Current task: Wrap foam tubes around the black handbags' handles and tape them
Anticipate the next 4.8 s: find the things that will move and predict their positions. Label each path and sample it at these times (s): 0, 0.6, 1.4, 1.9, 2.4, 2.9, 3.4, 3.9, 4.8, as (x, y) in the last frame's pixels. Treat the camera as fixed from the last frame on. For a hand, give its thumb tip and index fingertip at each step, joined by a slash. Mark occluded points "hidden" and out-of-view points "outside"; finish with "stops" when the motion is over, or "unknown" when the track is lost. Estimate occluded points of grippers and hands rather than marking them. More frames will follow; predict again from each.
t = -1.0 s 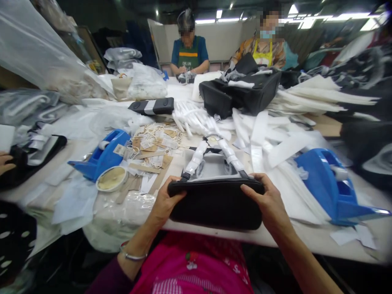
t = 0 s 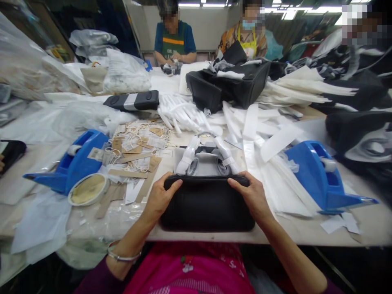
left hand: (181, 182)/(178, 185) (183, 179)/(179, 180) (191, 156)/(186, 155) (203, 170)/(214, 159) (204, 169)/(211, 163) (202, 167)/(209, 159) (197, 128)/(201, 137) (189, 131)/(188, 139) (213, 144)/(211, 147)
right hand: (230, 180)/(235, 182) (207, 190)/(201, 179) (192, 186)/(187, 178) (216, 175)/(210, 171) (220, 156)/(225, 150) (209, 162)/(205, 146) (210, 163)/(205, 148) (211, 163)/(206, 148) (206, 180)/(200, 177)

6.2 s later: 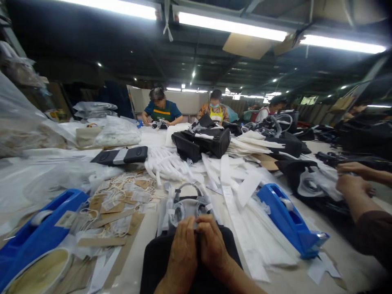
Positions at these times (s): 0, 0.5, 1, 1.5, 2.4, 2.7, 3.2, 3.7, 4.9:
black handbag with wrapped handles: (190, 247) (188, 242) (193, 250) (193, 253) (193, 253) (194, 252) (194, 254) (193, 256) (189, 254)
white foam strip: hidden (216, 182) (238, 188) (254, 225) (239, 222) (229, 223) hidden hidden hidden
left hand: (193, 239)/(199, 223) (199, 239)/(195, 226) (197, 247)/(200, 231) (199, 249)/(203, 229) (198, 247)/(204, 235) (198, 248)/(204, 235) (199, 247)/(204, 232) (201, 250)/(199, 236) (179, 235)/(184, 236)
right hand: (203, 232)/(196, 231) (214, 188)/(217, 178) (262, 209)/(259, 207) (301, 240)/(290, 232) (257, 219)/(249, 216) (239, 224)/(232, 224) (230, 235)/(228, 236) (228, 244)/(227, 240) (193, 232)/(192, 235)

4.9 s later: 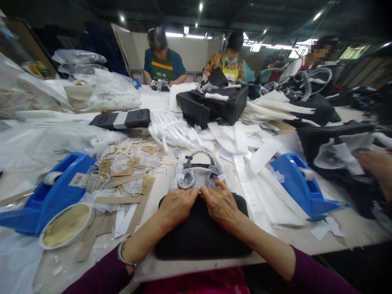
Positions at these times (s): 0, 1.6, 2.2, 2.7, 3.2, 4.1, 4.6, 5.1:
black handbag with wrapped handles: (201, 212) (200, 199) (199, 199) (204, 200) (206, 210) (207, 211) (207, 205) (210, 204)
brown hang tag with string: hidden (126, 159) (113, 150) (152, 131) (239, 148) hidden hidden (205, 162)
left hand: (191, 197)/(195, 198) (207, 154)/(208, 153) (202, 156)/(207, 157) (200, 157)/(201, 158) (199, 163)/(203, 162) (202, 162)/(204, 162) (204, 157)/(205, 161) (209, 148)/(206, 156)
right hand: (205, 195)/(203, 197) (133, 161)/(133, 161) (98, 127)/(102, 133) (165, 93)/(168, 96) (230, 125)/(230, 129) (207, 162)/(205, 162) (215, 161)/(211, 159) (221, 154)/(216, 153)

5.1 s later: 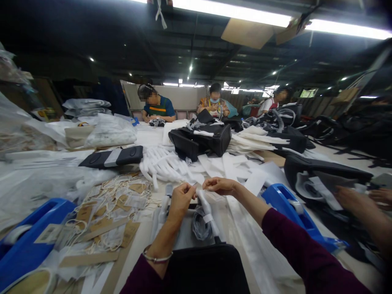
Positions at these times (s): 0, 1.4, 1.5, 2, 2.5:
brown hang tag with string: (194, 202) (196, 190) (197, 190) (192, 188) (198, 183)
left hand: (196, 186)/(195, 195) (192, 188)/(195, 189) (193, 191)/(198, 190) (189, 193)/(189, 186) (190, 188)/(192, 179)
right hand: (210, 191)/(205, 189) (199, 192)/(201, 193) (198, 193)/(199, 193) (197, 184)/(195, 187) (195, 190)/(195, 188)

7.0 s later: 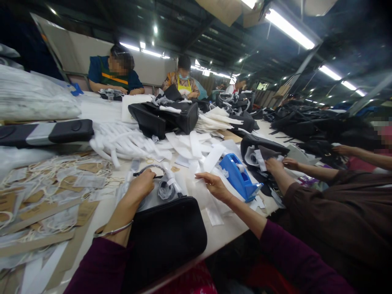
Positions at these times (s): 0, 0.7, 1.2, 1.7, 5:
long translucent white strip: (208, 198) (211, 208) (223, 224) (238, 245) (167, 220)
left hand: (150, 181)/(156, 181) (149, 182)/(155, 181) (150, 181)/(156, 182) (158, 180)/(157, 180) (138, 162)/(138, 161)
right hand: (205, 185)/(196, 176) (205, 191)/(206, 190) unknown

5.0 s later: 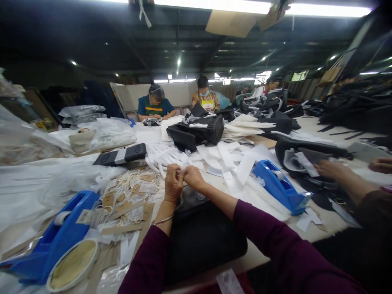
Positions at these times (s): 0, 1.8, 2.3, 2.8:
long translucent white strip: (207, 220) (188, 198) (193, 220) (191, 223)
left hand: (181, 171)/(180, 171) (188, 187)/(187, 184) (183, 189)/(189, 188) (189, 190)/(192, 187)
right hand: (182, 176)/(183, 177) (184, 179)/(185, 184) (195, 229)/(193, 239) (190, 235)/(193, 242)

